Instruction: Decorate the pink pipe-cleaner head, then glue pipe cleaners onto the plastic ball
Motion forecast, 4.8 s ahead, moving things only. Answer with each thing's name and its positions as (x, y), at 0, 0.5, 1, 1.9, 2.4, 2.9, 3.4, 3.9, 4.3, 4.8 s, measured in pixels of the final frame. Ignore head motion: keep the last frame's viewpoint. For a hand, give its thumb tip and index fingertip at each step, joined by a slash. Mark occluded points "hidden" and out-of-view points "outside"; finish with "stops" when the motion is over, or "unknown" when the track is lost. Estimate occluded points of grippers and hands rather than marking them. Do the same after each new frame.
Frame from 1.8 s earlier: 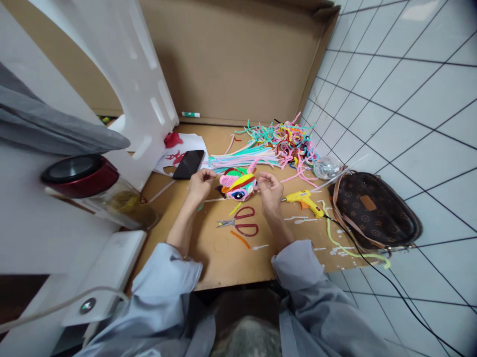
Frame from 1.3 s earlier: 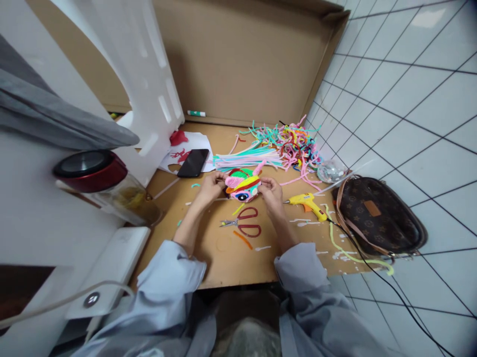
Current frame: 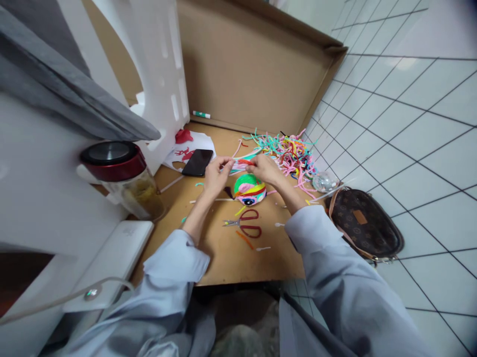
pink pipe-cleaner animal head: (250, 189) (248, 190) (249, 190) (265, 170) (268, 158) (270, 147) (278, 136) (266, 139) (256, 142) (262, 148)
left hand: (232, 163)/(233, 164) (221, 167)/(223, 169) (221, 171)/(222, 172) (221, 170)/(222, 172) (221, 167)/(223, 170) (223, 169)/(224, 170) (248, 186)/(240, 169) (256, 192)/(254, 169) (247, 186)/(243, 164) (226, 174)/(219, 163)
right hand: (247, 169)/(250, 174) (255, 159)/(259, 160) (254, 159)/(261, 162) (281, 127)/(283, 128) unknown

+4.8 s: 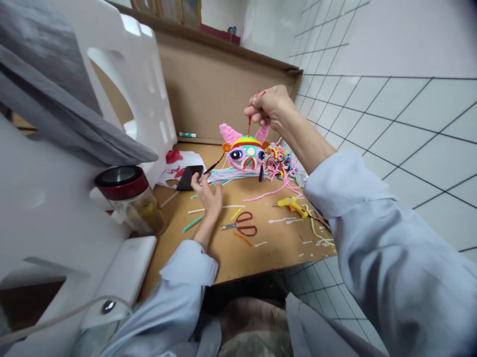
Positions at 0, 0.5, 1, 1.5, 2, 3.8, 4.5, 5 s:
pink pipe-cleaner animal head: (245, 155) (247, 152) (245, 158) (248, 159) (246, 159) (239, 180) (237, 179) (236, 178)
left hand: (218, 183)/(210, 174) (210, 185)/(205, 178) (231, 184)/(222, 169) (247, 194)/(238, 173) (240, 188)/(215, 169) (239, 185)/(229, 175) unknown
right hand: (250, 104)/(251, 100) (252, 107)/(252, 106) (246, 112)/(249, 112) (245, 113)/(248, 112) (251, 116)/(253, 115) (237, 155)/(237, 152) (253, 172)/(255, 167) (242, 184)/(245, 179)

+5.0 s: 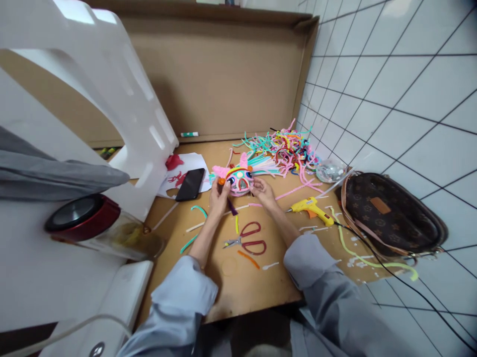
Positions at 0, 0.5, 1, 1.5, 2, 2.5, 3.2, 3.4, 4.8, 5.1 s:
short yellow pipe cleaner: (237, 224) (237, 224) (237, 224) (237, 224) (237, 224) (237, 224) (237, 224) (239, 230) (235, 189) (235, 190)
left hand: (228, 183)/(221, 176) (233, 185)/(223, 174) (234, 185)/(226, 177) (232, 185)/(221, 175) (219, 186)/(211, 180) (225, 195)/(228, 194) (202, 191)/(209, 206) (222, 193)/(225, 208) (231, 189)/(231, 189) (231, 189)/(232, 189)
right hand: (247, 187)/(251, 180) (247, 188)/(251, 179) (247, 186)/(251, 178) (248, 186)/(253, 178) (250, 185)/(255, 178) (257, 184)/(260, 184) (243, 218)/(232, 221) (241, 222)/(239, 226) (242, 184)/(237, 186) (242, 184)/(237, 186)

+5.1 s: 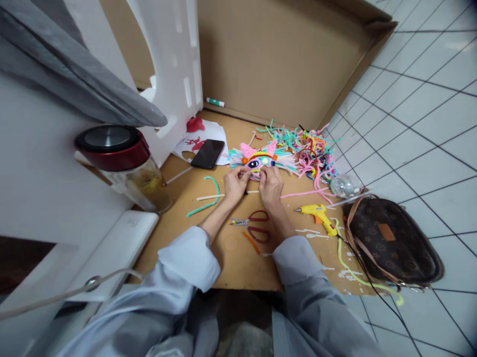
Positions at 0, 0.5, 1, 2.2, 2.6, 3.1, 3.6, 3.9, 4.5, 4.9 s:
left hand: (249, 173)/(250, 172) (250, 173)/(250, 174) (256, 180)/(255, 175) (252, 180)/(257, 172) (251, 176)/(253, 173) stops

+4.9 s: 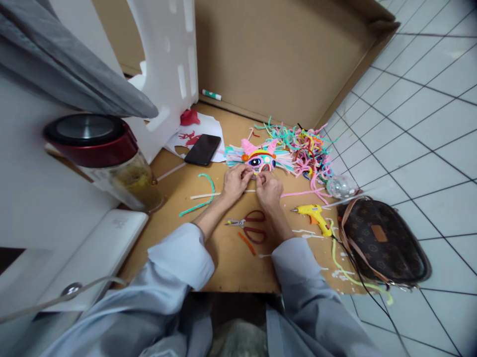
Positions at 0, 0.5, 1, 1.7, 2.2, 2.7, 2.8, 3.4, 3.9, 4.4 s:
right hand: (258, 177)/(256, 179) (259, 174)/(259, 177) (258, 173)/(259, 177) (261, 168)/(260, 175) (266, 168)/(274, 150) (259, 171)/(267, 151) (258, 171)/(266, 152) (256, 169)/(266, 153) (257, 170)/(264, 155) (258, 169)/(264, 157)

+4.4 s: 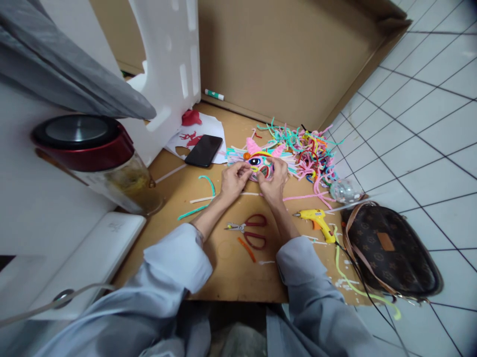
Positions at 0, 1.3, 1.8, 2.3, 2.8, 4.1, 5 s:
left hand: (252, 172)/(250, 170) (250, 170)/(248, 167) (251, 170)/(249, 167) (248, 168)/(241, 161) (250, 174)/(249, 157) unknown
right hand: (260, 172)/(266, 160) (259, 171)/(257, 171) (257, 170)/(256, 171) (257, 170)/(256, 170) (257, 171)/(256, 171) (262, 177)/(280, 160) (262, 178)/(275, 163)

